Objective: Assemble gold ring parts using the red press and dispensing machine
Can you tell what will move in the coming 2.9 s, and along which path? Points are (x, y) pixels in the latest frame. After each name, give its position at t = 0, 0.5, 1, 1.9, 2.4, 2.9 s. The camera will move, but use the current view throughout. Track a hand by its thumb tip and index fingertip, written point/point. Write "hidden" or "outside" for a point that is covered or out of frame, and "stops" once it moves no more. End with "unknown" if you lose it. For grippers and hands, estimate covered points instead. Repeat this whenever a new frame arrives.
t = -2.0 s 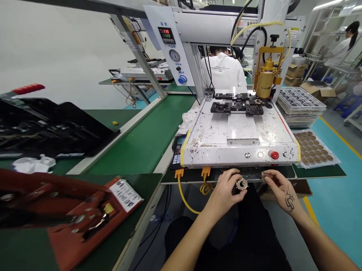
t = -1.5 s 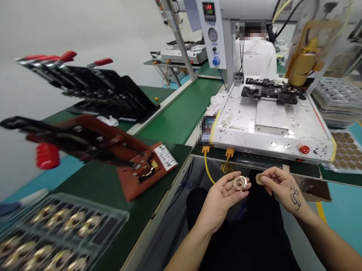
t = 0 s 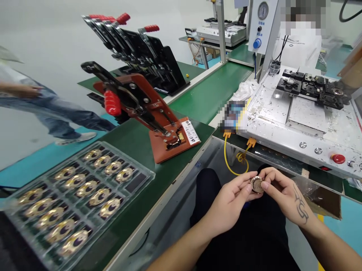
gold ring part: (257, 184) (258, 184) (255, 181) (235, 176) (203, 146) (184, 137)
red-handled press lever: (113, 103) (113, 103) (113, 103) (113, 103) (109, 98) (102, 98)
left hand: (255, 185)/(260, 173) (259, 186)/(264, 174) (254, 185)/(256, 166) (238, 180)/(239, 183) (119, 78)/(91, 115) (142, 141)/(136, 147)
right hand: (262, 183)/(266, 190) (262, 182)/(266, 190) (258, 184)/(254, 183) (242, 185)/(231, 171) (209, 150)/(204, 139) (187, 141)/(185, 135)

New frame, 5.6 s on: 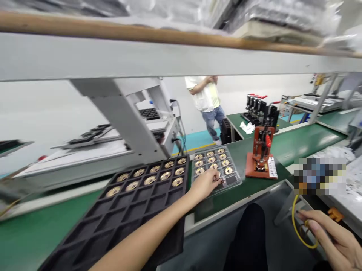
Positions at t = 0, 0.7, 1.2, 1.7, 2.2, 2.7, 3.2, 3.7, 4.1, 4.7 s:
gold ring part: (219, 179) outside hidden outside outside outside stops
left hand: (220, 182)/(219, 183) outside outside outside outside outside outside outside outside outside

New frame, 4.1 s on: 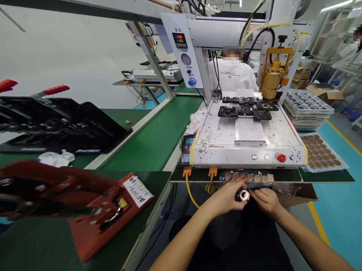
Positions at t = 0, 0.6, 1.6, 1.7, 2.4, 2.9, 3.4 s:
gold ring part: (244, 195) (246, 184) (230, 210) (230, 211) (232, 212) (233, 214) (235, 213)
brown round disc: hidden (267, 182) (254, 204) (255, 205) (251, 209) (236, 215) (238, 214)
left hand: (244, 204)/(247, 195) (247, 191)/(248, 182) (228, 209)/(235, 196) (228, 208)/(235, 197) (228, 211)/(236, 197) (230, 215)/(237, 199) (236, 216)/(240, 201)
right hand: (256, 196)/(248, 194) (268, 182)/(265, 181) (255, 197)/(260, 207) (255, 198)/(261, 207) (251, 203)/(257, 212) (239, 208)/(245, 216) (240, 209)/(246, 216)

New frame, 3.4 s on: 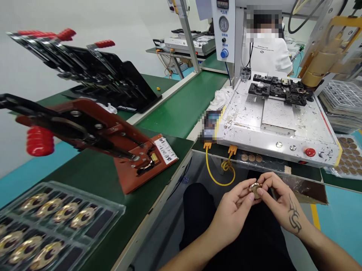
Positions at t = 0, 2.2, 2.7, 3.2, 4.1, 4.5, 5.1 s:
gold ring part: (145, 167) (113, 174) outside hidden hidden hidden hidden
gold ring part: (255, 190) (150, 154) (139, 167) (144, 166) stops
gold ring part: hidden hidden outside outside outside (107, 249) (336, 137)
left hand: (257, 193)/(259, 181) (140, 173)/(139, 171) outside/(11, 203) unknown
right hand: (259, 188)/(264, 196) (151, 160)/(149, 156) (141, 170)/(133, 167) unknown

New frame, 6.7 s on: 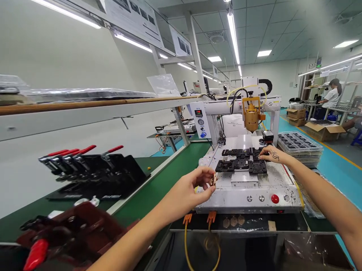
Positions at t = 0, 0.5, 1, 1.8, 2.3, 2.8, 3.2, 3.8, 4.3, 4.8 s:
gold ring part: (212, 180) (220, 224) (240, 249) (241, 232) (229, 243) (213, 262) (209, 270) outside stops
gold ring part: (261, 156) (256, 148) stops
brown round disc: hidden hidden hidden hidden (253, 230) (240, 250) (241, 257) outside outside outside
left hand: (216, 185)/(217, 176) (223, 234)/(224, 221) (242, 263)/(245, 244) (244, 244)/(244, 233) (235, 253)/(232, 236) (210, 259)/(221, 248) (205, 269)/(217, 254) outside/(219, 254) outside/(220, 254) outside/(218, 251)
right hand: (258, 157)/(261, 157) (288, 187)/(293, 185) (255, 239)/(249, 239) (262, 250)/(257, 249) (252, 229)/(255, 226) (240, 243)/(246, 253) (240, 249)/(248, 260) (221, 264)/outside (219, 266)/outside outside

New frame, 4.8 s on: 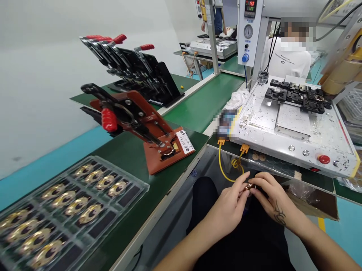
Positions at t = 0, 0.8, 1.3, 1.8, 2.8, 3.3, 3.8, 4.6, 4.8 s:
gold ring part: (249, 186) (238, 180) (220, 157) (183, 148) (163, 155) stops
gold ring part: (117, 188) (117, 188) (117, 188) (117, 188) (117, 188) (117, 188) (117, 188) (131, 172) (214, 165)
brown round disc: (249, 186) (240, 181) hidden hidden hidden hidden hidden hidden hidden
red-handled press lever: (109, 120) (109, 120) (113, 122) (83, 74) (83, 74) (92, 95) (102, 118) stops
left hand: (250, 190)/(252, 173) (240, 181)/(241, 183) (124, 107)/(103, 138) (124, 143)/(121, 149) outside unknown
right hand: (253, 189)/(249, 186) (242, 191)/(233, 177) (217, 165)/(215, 151) (180, 153)/(181, 147) (156, 132)/(170, 138) unknown

